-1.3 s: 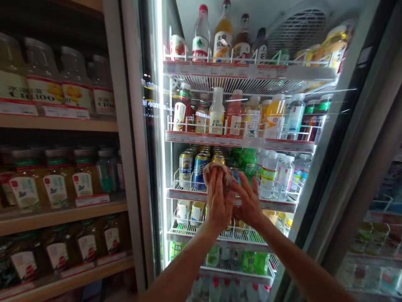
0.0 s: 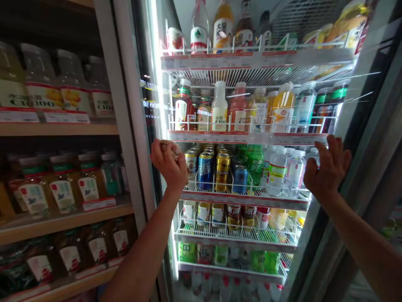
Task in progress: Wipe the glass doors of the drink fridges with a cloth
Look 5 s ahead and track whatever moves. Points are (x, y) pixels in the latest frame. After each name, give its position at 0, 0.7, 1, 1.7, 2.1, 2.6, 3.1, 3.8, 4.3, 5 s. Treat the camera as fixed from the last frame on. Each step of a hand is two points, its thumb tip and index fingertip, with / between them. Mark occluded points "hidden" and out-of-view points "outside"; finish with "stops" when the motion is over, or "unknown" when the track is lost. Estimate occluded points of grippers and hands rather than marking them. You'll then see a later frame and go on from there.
whitish cleaning cloth: (170, 152) (226, 169) (225, 164) (222, 162) (228, 161) (166, 115) (228, 136) (297, 106) (293, 134) (288, 170)
left hand: (183, 155)/(176, 144) (219, 172)/(228, 162) (215, 170)/(226, 159) (214, 167)/(224, 157) (224, 170)/(235, 161) (190, 127)/(188, 111) (232, 147)/(243, 132) (306, 132)/(322, 112) (348, 178)/(367, 170) (282, 177)/(303, 166)
right hand: (306, 161)/(314, 143) (308, 161)/(316, 143) (308, 161)/(315, 143) (308, 162)/(315, 144) (309, 161)/(317, 144) (309, 161)/(316, 144) (311, 161)/(316, 145) (371, 184)/outside outside (321, 177)/(337, 157)

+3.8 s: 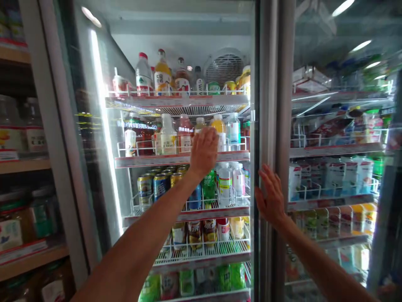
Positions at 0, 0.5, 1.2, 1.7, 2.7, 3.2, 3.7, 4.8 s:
whitish cleaning cloth: (207, 136) (208, 156) (211, 184) (157, 190) (161, 156) (210, 133) (198, 107) (175, 121)
left hand: (217, 154)/(223, 140) (254, 185)/(263, 178) (209, 190)/(218, 180) (161, 199)/(166, 187) (165, 165)/(167, 152) (210, 144)/(220, 134) (216, 121)/(218, 109) (180, 132)/(186, 119)
right hand: (257, 189)/(261, 172) (285, 206)/(290, 189) (235, 187)/(234, 171) (218, 190)/(214, 178) (219, 190)/(214, 179) unknown

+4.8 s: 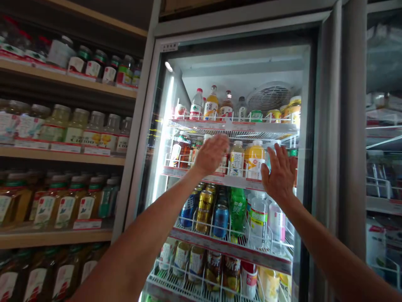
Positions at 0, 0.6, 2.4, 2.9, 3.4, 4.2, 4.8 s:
whitish cleaning cloth: (218, 143) (186, 144) (189, 200) (161, 201) (177, 215) (219, 212) (269, 225)
left hand: (221, 154)/(228, 143) (192, 150)/(195, 139) (190, 208)/(194, 194) (172, 212)/(174, 200) (178, 225)/(183, 214) (221, 222)/(230, 211) (266, 236)/(279, 228)
right hand: (262, 165)/(267, 147) (259, 167)/(262, 151) (255, 201)/(254, 184) (258, 208)/(258, 190) (259, 208)/(261, 192) (251, 233)/(253, 215) (290, 249)/(293, 228)

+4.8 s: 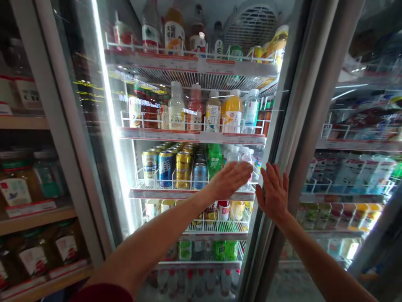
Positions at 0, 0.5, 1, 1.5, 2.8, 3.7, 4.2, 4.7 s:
whitish cleaning cloth: (242, 170) (251, 189) (219, 162) (195, 174) (129, 153) (172, 98) (259, 133) (254, 90)
left hand: (239, 179)/(250, 171) (249, 196)/(262, 191) (222, 183)/(232, 173) (194, 184)/(205, 177) (132, 159)/(137, 146) (191, 120)/(195, 102) (255, 136)/(267, 129) (264, 113)/(272, 99)
right hand: (257, 185)/(262, 168) (270, 194)/(274, 178) (248, 194)/(251, 179) (221, 189)/(219, 173) (184, 177)/(174, 161) (236, 156)/(240, 137) (273, 155)/(288, 134) (292, 155)/(313, 132)

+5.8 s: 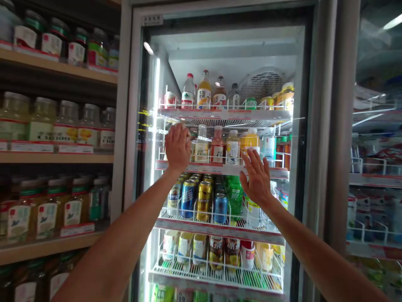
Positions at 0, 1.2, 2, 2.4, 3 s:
whitish cleaning cloth: (180, 134) (194, 184) (227, 213) (257, 227) (260, 205)
left hand: (192, 143)/(193, 130) (191, 192)/(199, 182) (224, 223)/(234, 216) (253, 235)/(265, 227) (266, 225)/(275, 216)
right hand: (242, 172)/(243, 154) (233, 180)/(232, 163) (254, 206)/(254, 188) unknown

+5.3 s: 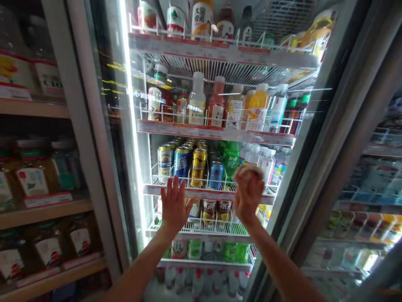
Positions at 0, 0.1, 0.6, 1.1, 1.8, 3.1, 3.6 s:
whitish cleaning cloth: (248, 174) (222, 186) (213, 161) (145, 201) (144, 192) (263, 198) (278, 184)
left hand: (192, 197)/(184, 182) (192, 197)/(184, 182) (162, 206)/(151, 190) (127, 220)/(114, 204) (111, 231)/(97, 214) (206, 213)/(205, 195) (217, 205)/(219, 186)
right hand: (239, 192)/(240, 178) (227, 195)/(220, 185) (203, 189)/(195, 178) (156, 210)/(137, 204) (153, 211)/(134, 205) (262, 207)/(257, 196) (271, 198)/(267, 187)

